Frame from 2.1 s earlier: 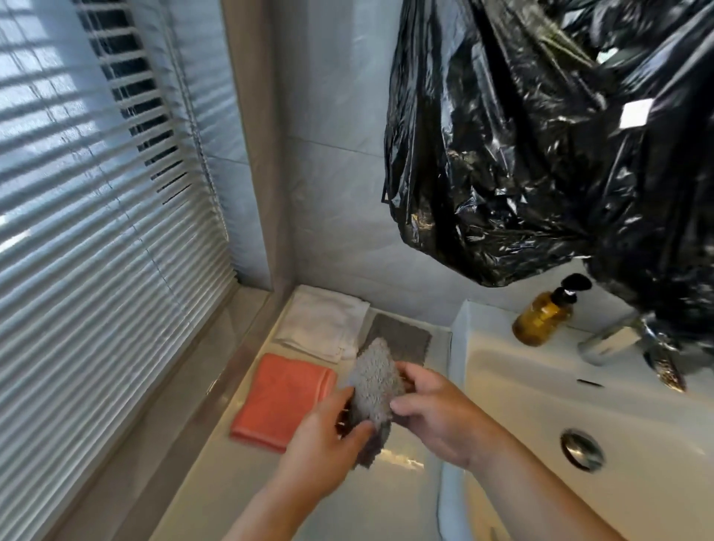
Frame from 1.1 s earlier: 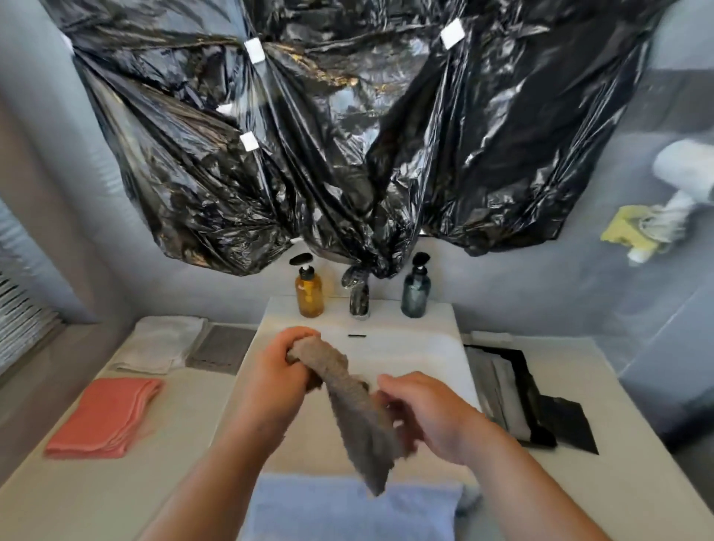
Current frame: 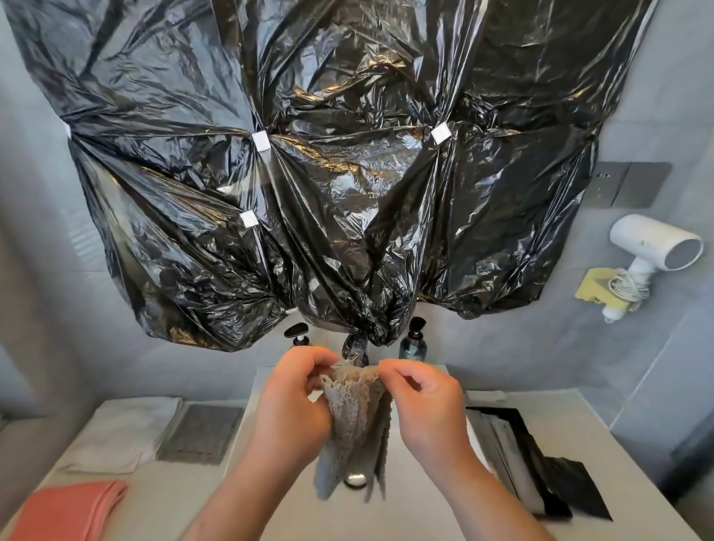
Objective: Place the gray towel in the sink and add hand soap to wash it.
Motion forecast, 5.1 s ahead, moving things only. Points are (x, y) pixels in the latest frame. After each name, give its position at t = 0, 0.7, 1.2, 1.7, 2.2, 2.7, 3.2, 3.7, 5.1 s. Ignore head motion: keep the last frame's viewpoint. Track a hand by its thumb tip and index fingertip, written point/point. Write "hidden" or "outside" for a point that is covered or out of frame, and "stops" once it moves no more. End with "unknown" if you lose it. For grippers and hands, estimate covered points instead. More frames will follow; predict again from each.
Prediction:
gray towel with scalloped edges: (354, 422) (343, 443) (350, 406) (348, 515) (357, 491) (354, 492) (347, 499) stops
amber soap pump bottle: (301, 344) (301, 344) (301, 344) (301, 344) (301, 344) (301, 344) (301, 344) (301, 344) (363, 515)
chrome faucet handle: (356, 352) (356, 352) (356, 352) (356, 352) (356, 352) (356, 352) (359, 370) stops
left hand: (318, 395)/(339, 364) (328, 377)/(328, 354) (261, 380)/(277, 377) (288, 447)/(289, 460) (318, 447)/(311, 435) (324, 537)/(322, 464) (343, 364)/(344, 347) (324, 342)/(320, 343) (372, 516)/(372, 503)
right hand: (380, 370)/(371, 369) (352, 391)/(353, 375) (417, 365)/(406, 360) (421, 440)/(419, 455) (389, 458)/(388, 428) outside/(380, 473) (370, 393)/(364, 379) (367, 398)/(361, 384) (333, 455)/(328, 437)

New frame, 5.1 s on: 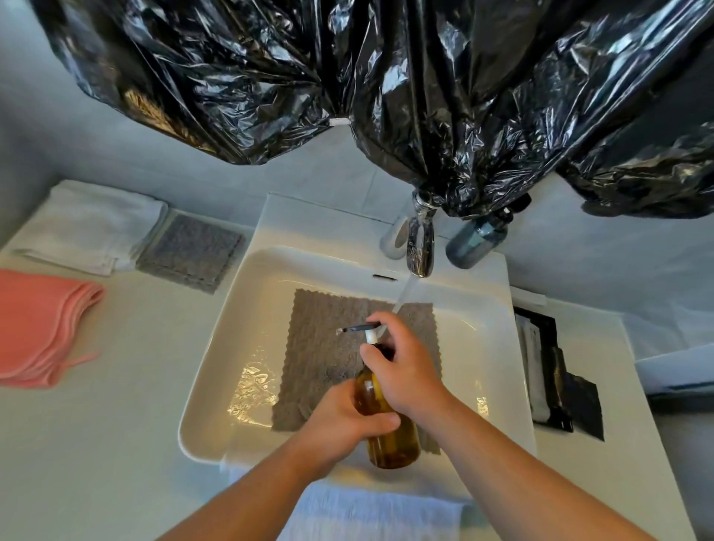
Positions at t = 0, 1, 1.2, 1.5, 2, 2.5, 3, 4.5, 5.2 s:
gray towel with scalloped edges: (340, 357) (340, 357) (340, 357) (340, 357) (360, 369) (360, 372) (364, 393) (377, 315) (391, 323)
amber soap pump bottle: (386, 415) (466, 440) (463, 438) (384, 319) (340, 203) stops
left hand: (398, 423)/(394, 399) (471, 453)/(469, 431) (470, 456)/(464, 431) (397, 345)/(379, 311) (358, 226)/(332, 195) (321, 319)/(318, 296) (318, 382)/(301, 382) (373, 291)/(393, 294) (377, 289)/(403, 305)
right hand: (361, 341)/(360, 322) (453, 374)/(461, 352) (450, 374)/(461, 344) (461, 358)/(464, 340) (432, 356)/(430, 347) (421, 322)/(414, 317) (430, 403)/(422, 409) (425, 316)/(414, 321) (415, 326)/(414, 327)

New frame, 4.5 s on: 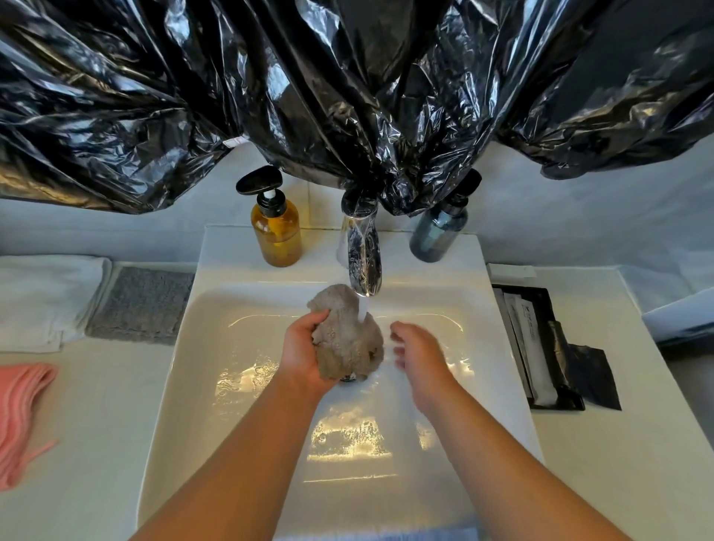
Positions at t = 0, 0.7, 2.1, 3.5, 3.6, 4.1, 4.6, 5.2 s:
gray towel with scalloped edges: (346, 335) (358, 343) (339, 364) (342, 372) (342, 370) (356, 381) (337, 399) (325, 380)
left hand: (333, 312)/(355, 311) (338, 308)/(371, 319) (350, 329)/(370, 343) (351, 314)/(378, 340) (346, 317)/(348, 330) (359, 335)/(364, 356) (354, 321)/(359, 348) (332, 327)/(349, 339)
right hand: (396, 326)/(386, 333) (378, 348)/(379, 347) (372, 305)/(366, 332) (391, 292)/(378, 319) (388, 318)/(372, 334) (383, 318)/(374, 336) (375, 356)/(362, 352) (399, 337)/(384, 331)

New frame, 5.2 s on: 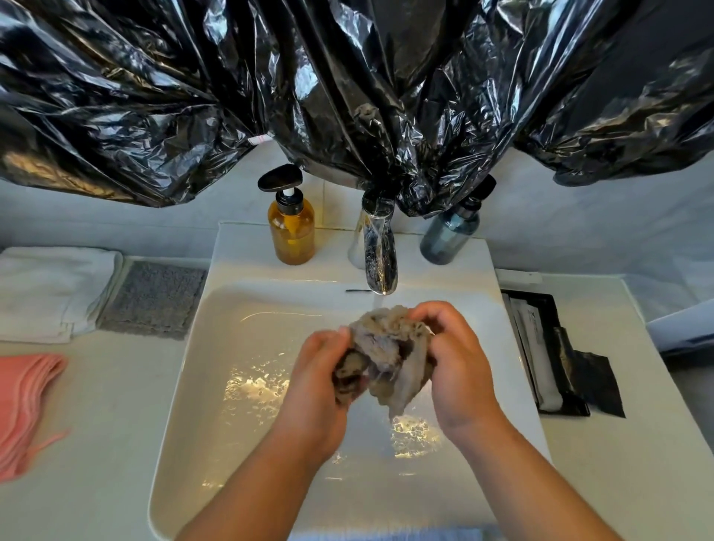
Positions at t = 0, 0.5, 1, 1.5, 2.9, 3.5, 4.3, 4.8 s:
gray towel with scalloped edges: (385, 357) (370, 357) (380, 352) (382, 351) (392, 352) (403, 352) (399, 349) (378, 364)
left hand: (348, 323)/(364, 335) (355, 313)/(372, 334) (354, 299)/(368, 324) (336, 300)/(354, 321) (371, 339)/(374, 341) (395, 338)/(409, 366) (393, 383)/(384, 375) (360, 296)/(369, 318)
right hand: (416, 334)/(401, 327) (381, 303)/(364, 328) (395, 321)/(372, 322) (404, 316)/(387, 308) (429, 294)/(412, 298) (425, 286)/(413, 295) (423, 297)/(419, 295) (401, 346)/(373, 345)

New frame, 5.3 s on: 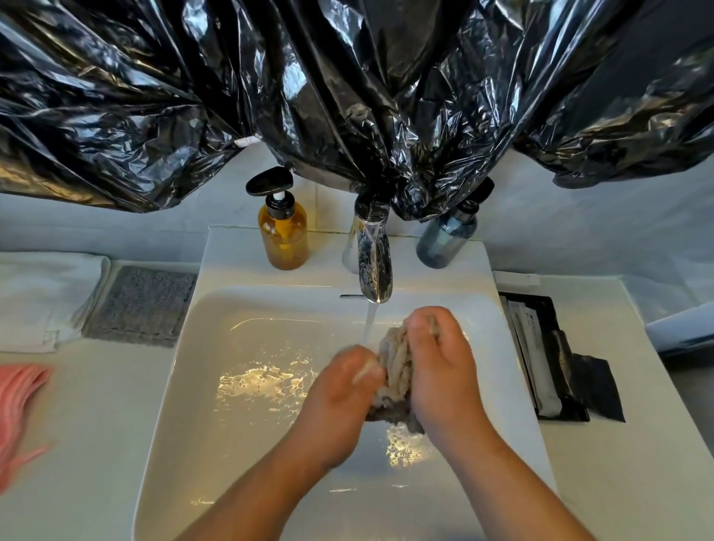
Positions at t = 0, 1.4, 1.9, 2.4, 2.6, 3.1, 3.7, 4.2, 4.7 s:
gray towel with scalloped edges: (394, 377) (370, 385) (379, 369) (379, 384) (379, 391) (367, 383) (367, 378) (380, 371) (368, 374)
left hand: (383, 364)/(387, 383) (372, 348)/(389, 379) (354, 345)/(374, 328) (361, 327)/(369, 346) (365, 342)/(384, 372) (348, 313)/(344, 352) (336, 330)/(352, 338) (377, 350)/(375, 365) (349, 328)/(368, 344)
right hand: (411, 312)/(401, 324) (386, 324)/(381, 337) (406, 366)/(401, 321) (393, 344)/(374, 360) (387, 337)/(372, 356) (369, 381)/(358, 373) (382, 351)/(368, 349) (395, 322)/(380, 332) (376, 328)/(366, 349)

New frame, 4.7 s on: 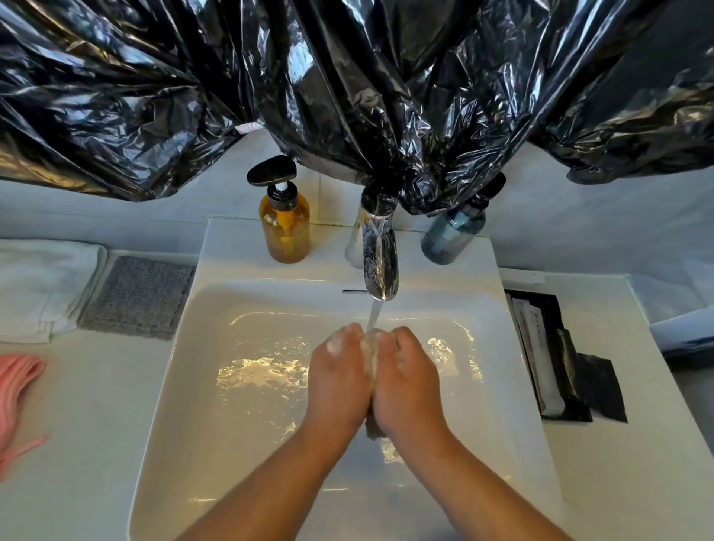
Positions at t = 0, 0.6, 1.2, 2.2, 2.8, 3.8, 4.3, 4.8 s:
gray towel with scalloped edges: (371, 374) (372, 358) (367, 368) (370, 371) (362, 377) (353, 332) (371, 343) (369, 357)
left hand: (352, 325)/(371, 342) (343, 300)/(360, 332) (341, 323)/(356, 326) (353, 306)/(370, 328) (354, 310)/(367, 307) (358, 310)/(370, 323) (354, 289)/(372, 299) (350, 309)/(373, 323)
right hand: (381, 327)/(369, 348) (382, 350)/(368, 356) (381, 354)/(370, 353) (379, 321)/(367, 342) (360, 339)/(359, 324) (349, 273)/(354, 294) (381, 336)/(370, 330) (375, 310)/(353, 319)

